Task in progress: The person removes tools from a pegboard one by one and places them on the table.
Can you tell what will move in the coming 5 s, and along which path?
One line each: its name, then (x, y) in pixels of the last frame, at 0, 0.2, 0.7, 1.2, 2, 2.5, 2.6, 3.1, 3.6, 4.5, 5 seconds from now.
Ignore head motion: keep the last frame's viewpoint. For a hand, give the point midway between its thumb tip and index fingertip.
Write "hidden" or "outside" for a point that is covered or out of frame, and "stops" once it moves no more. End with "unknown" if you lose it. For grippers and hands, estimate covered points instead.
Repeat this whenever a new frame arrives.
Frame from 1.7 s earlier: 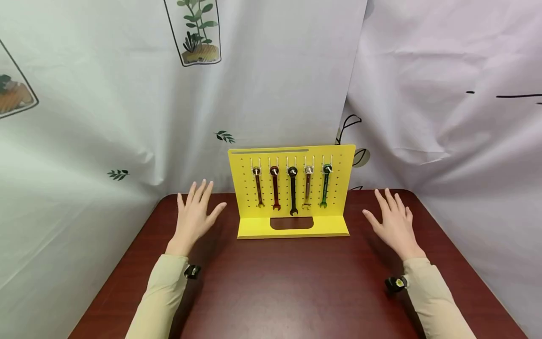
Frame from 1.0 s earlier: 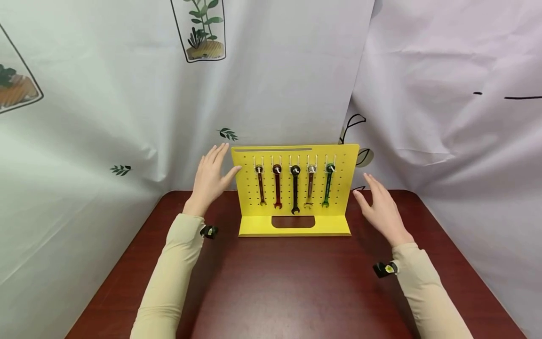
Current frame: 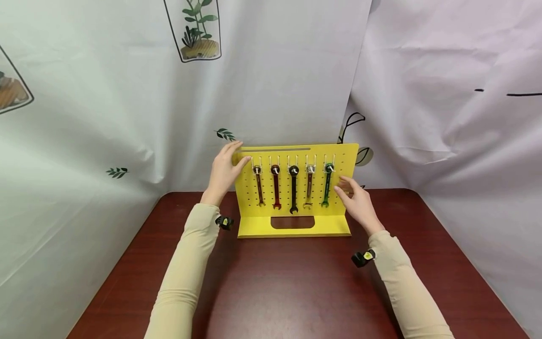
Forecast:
green wrench: (327, 186) (327, 186) (326, 185) (326, 189) (331, 191) (337, 193) (341, 193) (353, 198) (361, 212) (369, 240) (368, 245)
right hand: (335, 182) (331, 181) (326, 181) (325, 182) (330, 184) (335, 187) (337, 188) (351, 193) (358, 205) (365, 231) (364, 238)

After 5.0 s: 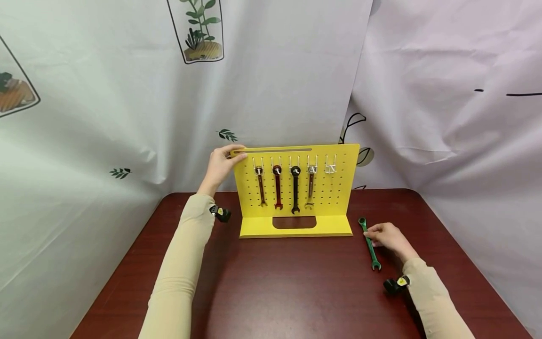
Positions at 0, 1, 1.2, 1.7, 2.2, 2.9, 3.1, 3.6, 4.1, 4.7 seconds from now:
silver wrench: (311, 187) (311, 187) (311, 187) (311, 187) (311, 187) (311, 187) (311, 187) (308, 189) (313, 195) (316, 197)
right hand: (365, 237) (364, 238) (364, 239) (364, 239) (356, 223) (323, 190) (314, 186) (306, 186) (308, 183) (311, 187)

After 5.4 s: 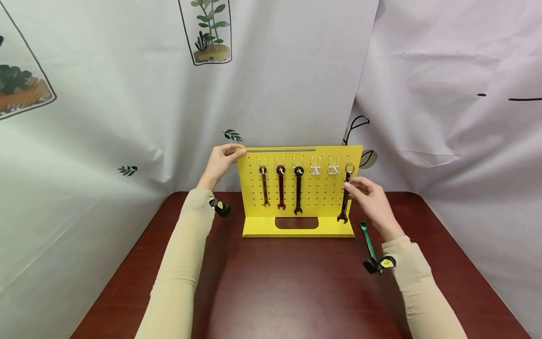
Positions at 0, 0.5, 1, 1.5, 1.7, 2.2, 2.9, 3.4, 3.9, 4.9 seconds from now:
silver wrench: (346, 194) (375, 193) (393, 209) (395, 230) (393, 233) (392, 239) (388, 240) (386, 244) (386, 247) (385, 248)
right hand: (344, 183) (374, 181) (392, 195) (396, 211) (393, 215) (390, 219) (382, 223) (380, 228) (378, 232) (378, 228)

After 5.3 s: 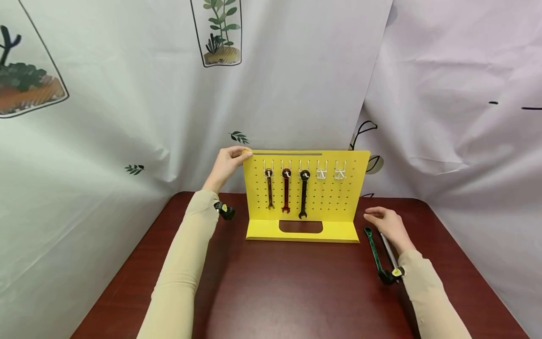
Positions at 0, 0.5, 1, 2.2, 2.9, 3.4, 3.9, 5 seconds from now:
black wrench: (304, 194) (304, 194) (304, 194) (303, 195) (305, 196) (305, 196) (306, 198) (353, 199)
right hand: (364, 215) (334, 198) (314, 186) (301, 185) (302, 186) (302, 185) (303, 188) (353, 188)

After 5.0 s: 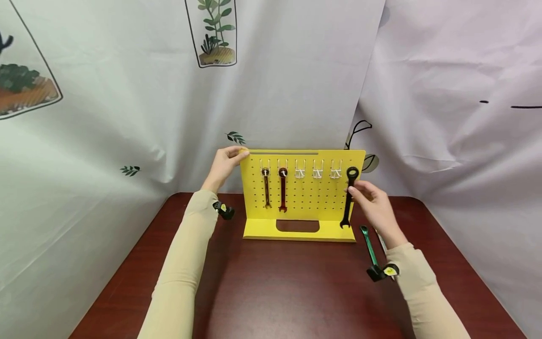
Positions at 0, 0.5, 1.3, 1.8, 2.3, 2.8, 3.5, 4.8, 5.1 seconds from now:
black wrench: (349, 198) (394, 200) (414, 227) (414, 236) (412, 242) (407, 244) (400, 248) stops
right hand: (349, 187) (396, 188) (417, 210) (414, 220) (410, 224) (404, 226) (393, 235) stops

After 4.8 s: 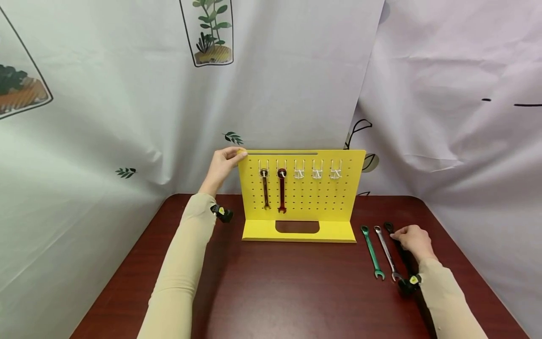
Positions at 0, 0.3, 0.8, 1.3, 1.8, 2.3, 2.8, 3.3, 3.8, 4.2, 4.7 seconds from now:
right hand: (394, 239) (395, 239) (395, 236) (379, 219) (350, 209) (321, 204) (299, 198) (287, 194) (279, 192) (275, 192) (276, 187)

